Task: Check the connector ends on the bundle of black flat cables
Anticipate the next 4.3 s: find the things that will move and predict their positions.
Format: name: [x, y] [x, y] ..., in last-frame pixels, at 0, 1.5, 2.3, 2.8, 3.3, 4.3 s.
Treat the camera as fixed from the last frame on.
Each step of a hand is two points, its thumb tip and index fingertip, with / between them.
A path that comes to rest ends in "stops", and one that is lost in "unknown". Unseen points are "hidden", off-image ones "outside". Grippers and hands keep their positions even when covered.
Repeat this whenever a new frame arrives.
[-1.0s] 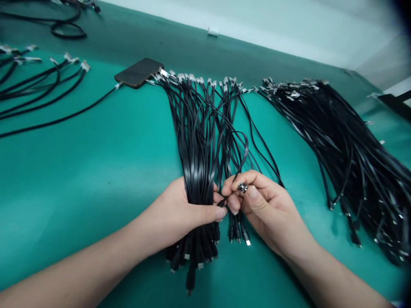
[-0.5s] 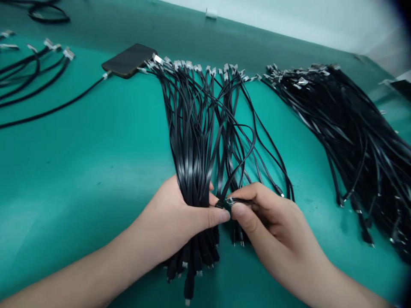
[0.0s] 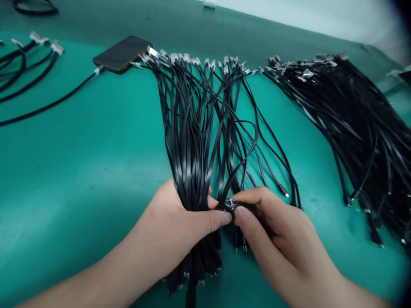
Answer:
bundle of black flat cables: [191, 163] [192, 160] [172, 168] [179, 170] [192, 172] [193, 166]
small metal nail clipper: [237, 205] [288, 182] hidden hidden [230, 194] [268, 182]
left hand: [229, 211]/[207, 200] [233, 207]/[215, 204] [219, 223]/[214, 196] [220, 215]/[208, 191] [232, 248]/[220, 216] [232, 230]/[223, 208]
right hand: [236, 207]/[230, 211] [292, 183]/[277, 182] unknown

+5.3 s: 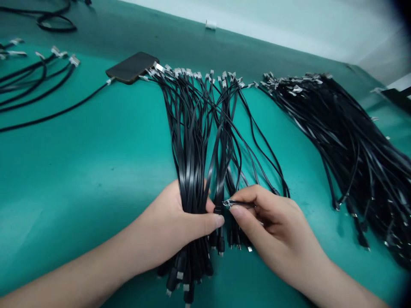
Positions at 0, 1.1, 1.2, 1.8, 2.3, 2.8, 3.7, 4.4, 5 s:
small metal nail clipper: [234, 204] [264, 185] [263, 193] [238, 206] [229, 225] [230, 217] [235, 203] [233, 206] [236, 202]
left hand: [225, 218]/[205, 208] [222, 205]/[216, 199] [217, 204]/[218, 194] [220, 198]/[219, 195] [218, 204]/[215, 195] [226, 205]/[215, 195] [227, 212]/[214, 202] [224, 211]/[211, 203] [223, 210]/[211, 204]
right hand: [230, 205]/[233, 215] [262, 187]/[257, 188] [263, 192]/[256, 192] [238, 203]/[231, 210] [232, 216]/[226, 227] [228, 212]/[225, 219] [232, 203]/[233, 219] [227, 207]/[230, 222] [233, 201]/[238, 221]

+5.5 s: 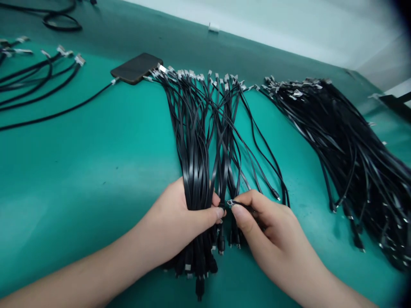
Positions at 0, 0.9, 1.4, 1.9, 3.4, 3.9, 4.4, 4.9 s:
small metal nail clipper: [236, 204] [233, 205] [243, 197] [246, 195] [230, 209] [239, 197] stops
left hand: [224, 209]/[215, 202] [223, 210]/[214, 202] [225, 209]/[219, 199] [230, 215]/[216, 202] [226, 217]/[210, 210] [227, 214]/[211, 205] [223, 208]/[215, 199] [221, 209]/[212, 202]
right hand: [232, 204]/[231, 218] [230, 207]/[231, 223] [244, 197]/[237, 207] [245, 192]/[237, 203] [226, 207]/[229, 223] [245, 189]/[238, 209] [238, 198]/[233, 208] [242, 198]/[236, 204]

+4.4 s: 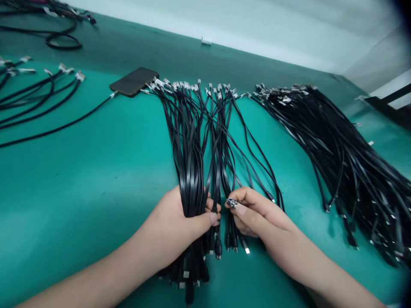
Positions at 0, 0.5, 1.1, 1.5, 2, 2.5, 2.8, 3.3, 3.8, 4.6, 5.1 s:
bundle of black flat cables: [191, 175] [191, 174] [191, 175] [191, 177] [191, 177] [194, 177] [193, 177] [189, 179] [185, 180] [182, 187] [188, 186]
small metal nail clipper: [232, 203] [232, 202] [231, 205] [229, 206] [228, 208] [229, 211] [239, 199] [228, 221] [230, 206] [249, 186] [281, 170]
left hand: [219, 213]/[211, 204] [217, 213]/[208, 207] [216, 211]/[208, 205] [216, 211]/[206, 206] [217, 211]/[206, 205] [217, 215]/[209, 208] [218, 214]/[207, 207] [209, 204]/[209, 202] [209, 214]/[211, 196] [219, 225]/[207, 213] [216, 237]/[212, 216]
right hand: [232, 202]/[228, 212] [236, 202]/[231, 208] [232, 207]/[232, 214] [230, 206]/[228, 216] [227, 208]/[229, 222] [229, 211]/[234, 226] [237, 197]/[236, 207] [238, 219]/[223, 219] [230, 202]/[228, 209] [255, 181]/[237, 188] [288, 162]/[267, 167]

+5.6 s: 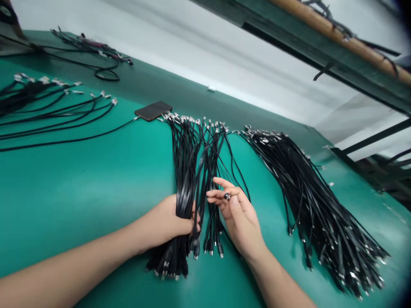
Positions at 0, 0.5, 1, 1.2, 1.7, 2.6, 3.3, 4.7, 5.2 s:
small metal nail clipper: [227, 197] [195, 274] [205, 223] [208, 221] [215, 215] [208, 217] [196, 238] [206, 167] [206, 174]
left hand: [197, 228]/[197, 218] [198, 226]/[196, 218] [207, 219]/[199, 219] [206, 224]/[197, 218] [205, 221]/[195, 214] [204, 224]/[196, 218] [207, 233]/[196, 217] unknown
right hand: [232, 194]/[221, 197] [199, 267]/[181, 265] [209, 228]/[199, 219] [212, 224]/[204, 214] [212, 210]/[211, 221] [205, 217]/[207, 226] [197, 244]/[188, 236] [196, 167]/[199, 166] [202, 149]/[207, 145]

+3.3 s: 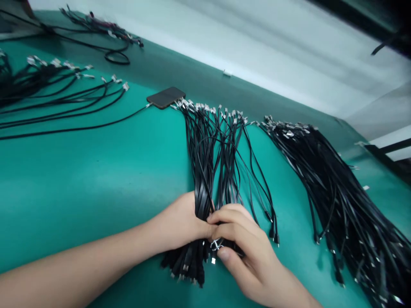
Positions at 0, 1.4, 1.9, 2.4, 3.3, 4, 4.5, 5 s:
bundle of black flat cables: [203, 184] hidden hidden [204, 178] [209, 193] [210, 191] [208, 187] [208, 188]
small metal nail clipper: [217, 245] [223, 161] [224, 170] [226, 180] [223, 199] [260, 188] [263, 188] [254, 190]
right hand: [218, 251]/[208, 241] [212, 161]/[215, 160] [219, 142]/[225, 137] [215, 181]/[215, 178] [210, 196]/[209, 195] [245, 174]/[243, 187] [252, 180]/[248, 187] [247, 192]/[244, 198]

